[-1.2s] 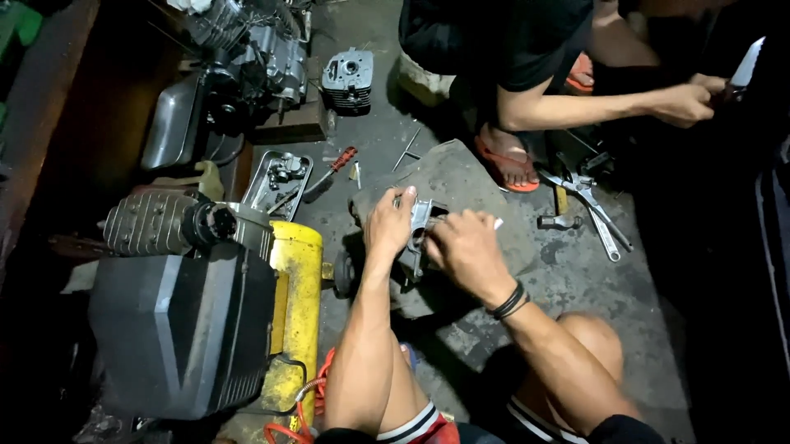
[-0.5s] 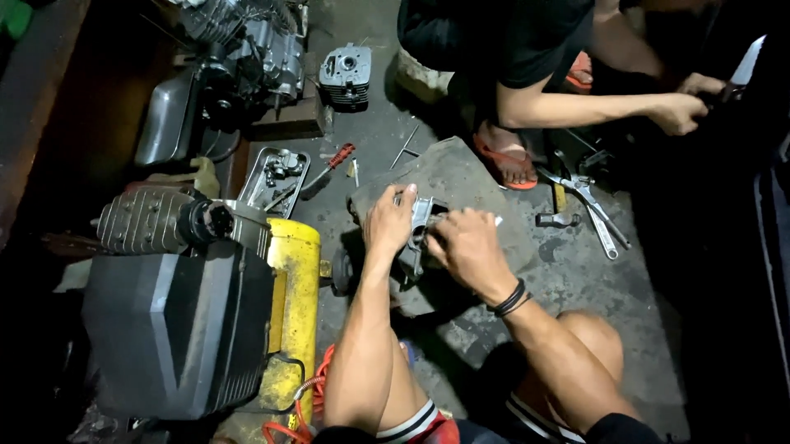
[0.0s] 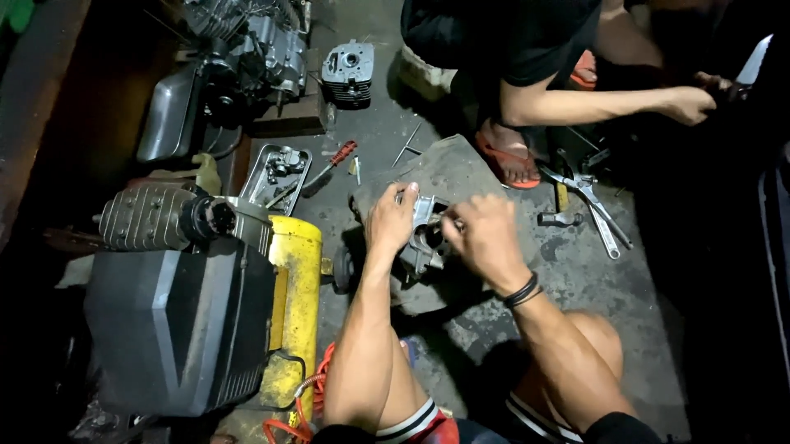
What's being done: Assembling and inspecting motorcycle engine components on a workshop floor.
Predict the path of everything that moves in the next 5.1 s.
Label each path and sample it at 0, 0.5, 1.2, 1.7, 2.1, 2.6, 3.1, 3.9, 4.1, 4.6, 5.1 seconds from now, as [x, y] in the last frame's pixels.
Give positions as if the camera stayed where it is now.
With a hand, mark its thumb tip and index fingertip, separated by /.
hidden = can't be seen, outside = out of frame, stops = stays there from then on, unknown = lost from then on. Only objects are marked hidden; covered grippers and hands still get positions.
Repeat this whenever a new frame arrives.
aluminium cylinder head with rocker mounts: [423, 231] [423, 230] [424, 231] [419, 230] [419, 228] [412, 229] [401, 230] [408, 231] [408, 231] [401, 232] [399, 232]
thin metal hand tool: [438, 218] [439, 219] [441, 219] [439, 223] [436, 226] [467, 202] [476, 196] [480, 188] [480, 193] [447, 227] [427, 236]
left hand: [412, 187]/[409, 191] [412, 185]/[409, 190] [411, 187]/[408, 192] [409, 185]/[406, 189] [398, 185]/[397, 191] [379, 186]/[389, 195] [364, 187]/[372, 206] [380, 186]/[384, 198] [382, 187]/[385, 197] [372, 193]/[375, 194] [375, 191]/[380, 200]
right hand: [445, 220]/[452, 217] [439, 225]/[450, 223] [444, 221]/[459, 219] [426, 239]/[442, 234] [439, 229]/[456, 229] [482, 205]/[485, 198] [494, 196]/[496, 190] [493, 197]/[492, 184] [494, 195]/[492, 185] [452, 230]/[447, 223] [432, 239]/[430, 234]

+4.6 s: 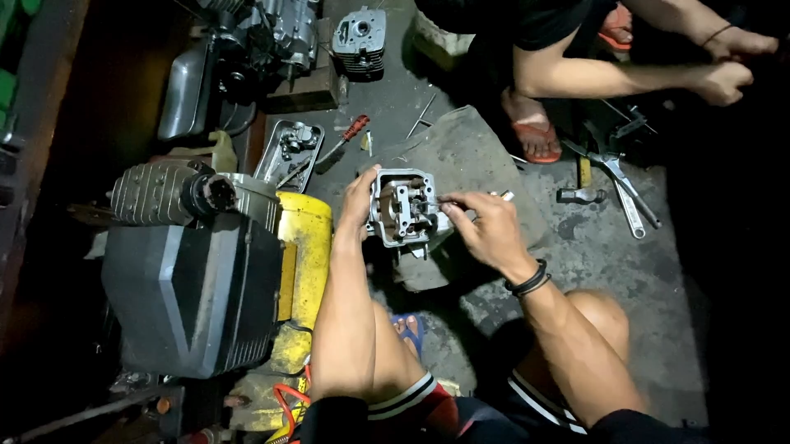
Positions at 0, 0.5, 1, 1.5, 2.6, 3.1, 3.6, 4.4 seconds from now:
aluminium cylinder head with rocker mounts: [405, 208] [401, 208] [405, 212] [406, 211] [410, 197] [412, 196] stops
thin metal hand tool: [442, 203] [425, 212] [430, 205] [427, 206] [461, 177] [451, 221] [444, 219] [436, 211]
left hand: [375, 169]/[379, 171] [376, 167]/[382, 176] [381, 169]/[385, 170] [384, 169]/[390, 168] [377, 158]/[383, 169] [378, 155]/[384, 170] [379, 155]/[385, 172] [386, 156]/[393, 170]
right hand: [447, 206]/[443, 199] [429, 216]/[428, 211] [438, 210]/[436, 204] [436, 212]/[432, 206] [477, 189]/[477, 179] [462, 224]/[463, 221] [450, 224]/[456, 221] [443, 222]/[450, 223]

